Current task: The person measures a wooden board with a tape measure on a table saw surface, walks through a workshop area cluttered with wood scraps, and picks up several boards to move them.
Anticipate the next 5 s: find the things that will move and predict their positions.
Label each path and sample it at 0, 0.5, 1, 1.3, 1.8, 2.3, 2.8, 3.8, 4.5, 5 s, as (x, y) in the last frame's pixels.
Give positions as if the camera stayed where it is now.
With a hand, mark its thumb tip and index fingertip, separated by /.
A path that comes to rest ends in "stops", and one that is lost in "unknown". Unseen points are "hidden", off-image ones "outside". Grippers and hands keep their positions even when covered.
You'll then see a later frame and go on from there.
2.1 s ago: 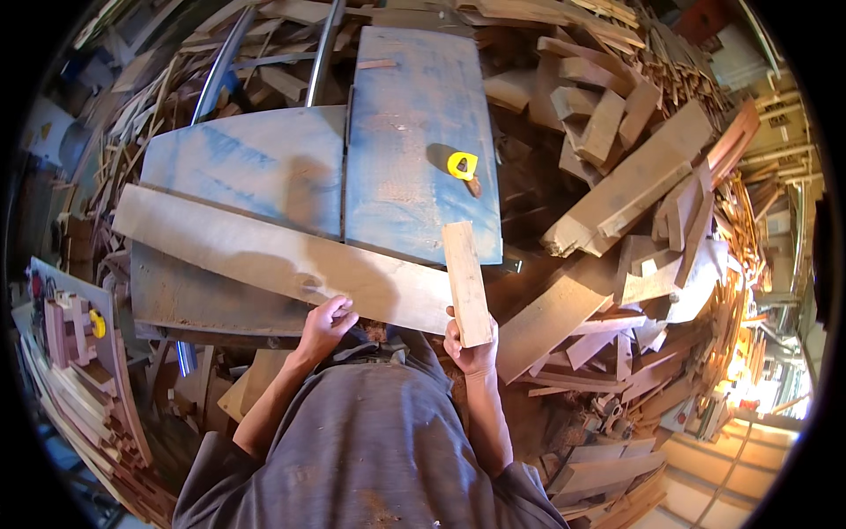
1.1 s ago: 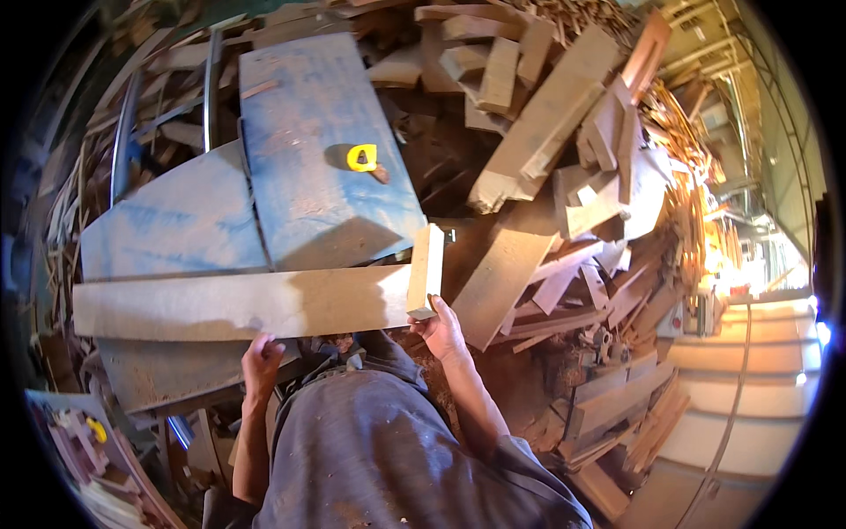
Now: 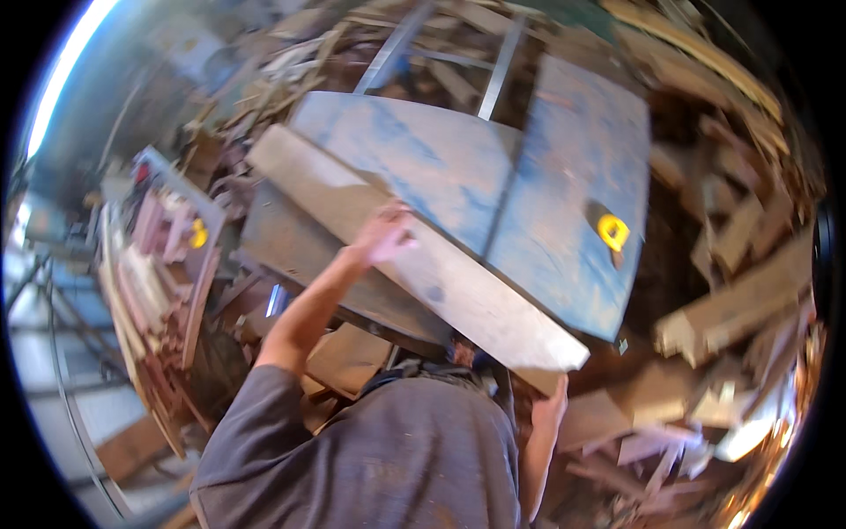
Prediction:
long wooden board: (410, 258) (415, 242) (412, 277) (407, 285) (402, 309) (408, 302) (404, 289) stops
yellow tape measure: (612, 231) (612, 231) (612, 231) (612, 231) (612, 231) (612, 231) (611, 237) (562, 416) (491, 344) (539, 358)
left hand: (414, 243)/(409, 223) (442, 242)/(430, 230) (435, 266)/(424, 255) (424, 267)/(416, 257) (411, 284)/(404, 269) (385, 314)/(377, 292) (450, 355)/(443, 339) (375, 249)/(378, 252) (313, 226)/(317, 229) (321, 232)/(324, 238)
right hand: (553, 384)/(558, 374) (582, 374)/(568, 367) (598, 368)/(588, 364) (596, 359)/(585, 358) (585, 374)/(574, 374) (611, 288)/(633, 276) (603, 237)/(621, 225) (563, 424)/(565, 402) (495, 349)/(504, 332) (537, 362)/(540, 351)

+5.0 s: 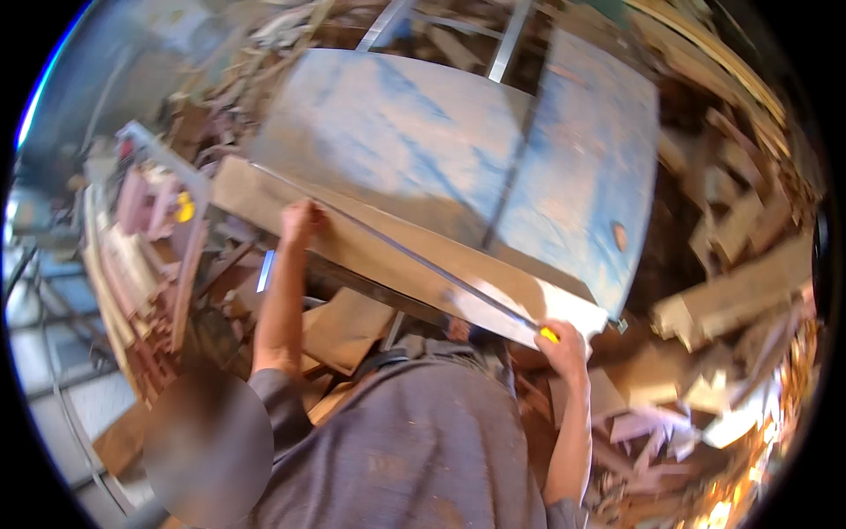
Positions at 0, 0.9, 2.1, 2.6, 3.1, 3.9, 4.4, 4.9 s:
yellow tape measure: (549, 336) (563, 313) (554, 316) (560, 321) (563, 328) (560, 312) (570, 320) (568, 313)
right hand: (543, 339)/(545, 327) (558, 316)/(557, 311) (556, 293)/(558, 297) (562, 297)/(563, 301) (569, 299)/(572, 306) (561, 289)/(565, 293) (575, 293)/(581, 298) (568, 291)/(572, 294)

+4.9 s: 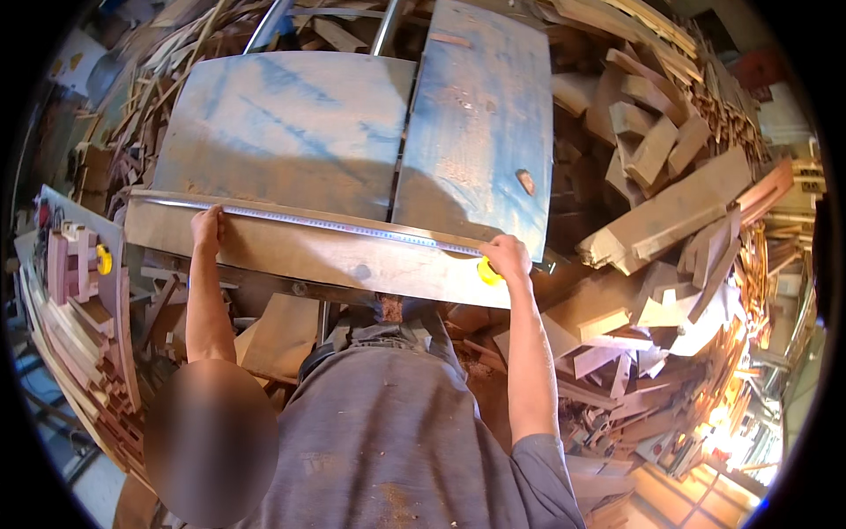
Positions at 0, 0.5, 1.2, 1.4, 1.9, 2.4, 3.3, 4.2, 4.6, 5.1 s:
yellow tape measure: (490, 270) (491, 273) (490, 271) (490, 270) (488, 282) (469, 356) (548, 230) (546, 211) stops
left hand: (222, 206)/(221, 215) (218, 203)/(217, 213) (218, 204)/(216, 213) (217, 204)/(217, 212) (217, 204)/(217, 212) (230, 230)/(230, 249) (346, 273)/(342, 229) (288, 289)/(309, 241) (288, 280)/(307, 229) (284, 269)/(304, 218)
right hand: (486, 249)/(492, 251) (486, 253)/(489, 255) (486, 251)/(490, 256) (485, 252)/(489, 256) (484, 261)/(488, 268) (437, 334)/(434, 336) (558, 226)/(552, 228) (507, 293)/(512, 288) (506, 284)/(514, 280) (518, 273)/(523, 275)

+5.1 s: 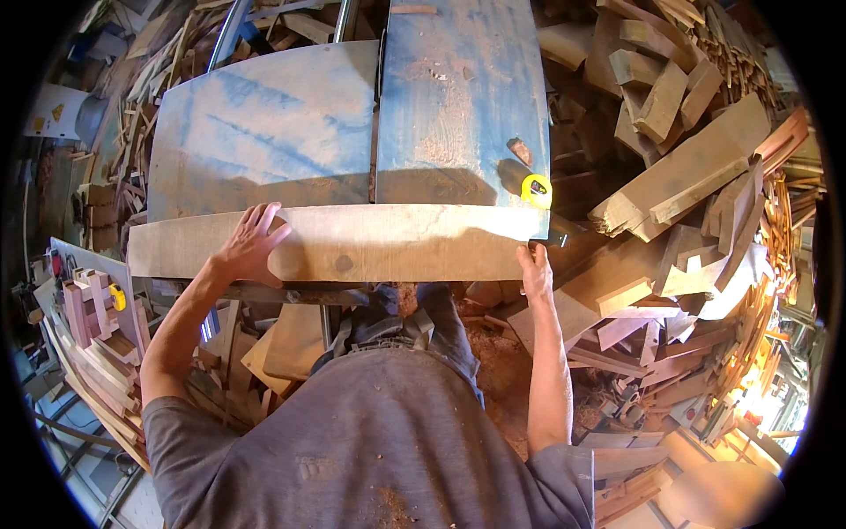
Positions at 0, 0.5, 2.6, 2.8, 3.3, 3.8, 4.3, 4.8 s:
long wooden board: (328, 243) (326, 246) (304, 201) (299, 202) (290, 200) (288, 206) (284, 211) (279, 206)
blue sliding saw table: (264, 136) (259, 147) (266, 105) (264, 115) stops
left hand: (278, 281)/(288, 228) (277, 286)/(290, 234) (247, 242)/(253, 180) (239, 242)/(246, 182) (267, 244)/(276, 185) (275, 242)/(282, 191) (275, 244)/(267, 191) (410, 278)/(397, 259)
right hand: (523, 249)/(530, 248) (523, 242)/(532, 241) (486, 225)/(503, 218) (478, 226)/(494, 218) (464, 228)/(482, 217) (461, 237)/(477, 226) (502, 216)/(519, 195) (527, 198)/(534, 177)

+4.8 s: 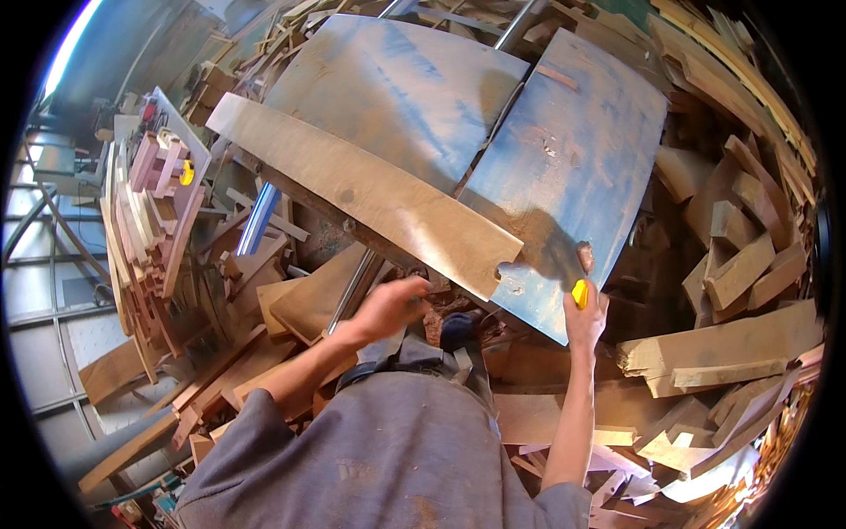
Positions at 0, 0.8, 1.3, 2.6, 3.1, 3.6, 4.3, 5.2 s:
yellow tape measure: (580, 294) (453, 328) (452, 343) (446, 250) (534, 267) (533, 268) (442, 306) (560, 306)
left hand: (430, 309)/(429, 288) (449, 322)/(454, 317) (420, 286)/(416, 283) (320, 150)/(325, 153) (326, 137)/(327, 141) (324, 138)/(325, 141) (267, 146)/(275, 150) (336, 219)/(364, 176)
right hand: (572, 298)/(588, 282) (444, 330)/(462, 310) (448, 349)/(462, 329) (441, 256)/(455, 239) (526, 274)/(540, 255) (524, 274)/(537, 255) (435, 314)/(451, 290) (519, 284)/(532, 282)

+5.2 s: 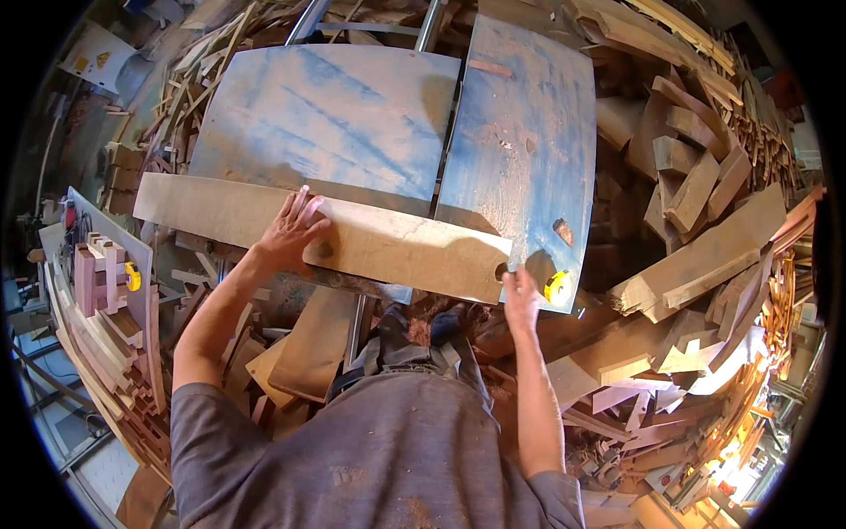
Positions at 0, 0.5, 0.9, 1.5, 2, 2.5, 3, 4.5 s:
long wooden board: (324, 234) (312, 238) (312, 239) (320, 204) (329, 158) (333, 144) (333, 133) (279, 218)
blue sliding saw table: (324, 132) (324, 132) (324, 132) (335, 109) (343, 74) (351, 63) hidden (326, 122)
left hand: (312, 275)/(328, 221) (297, 268)/(310, 216) (315, 274)/(333, 226) (329, 229)/(350, 187) (340, 181)/(365, 139) (343, 166)/(369, 125) unknown
right hand: (510, 276)/(519, 270) (469, 279)/(482, 275) (486, 291)/(492, 294) (489, 254)/(497, 262) (500, 206)/(506, 215) (502, 188)/(507, 197) (503, 174)/(508, 184) (503, 180)/(516, 155)

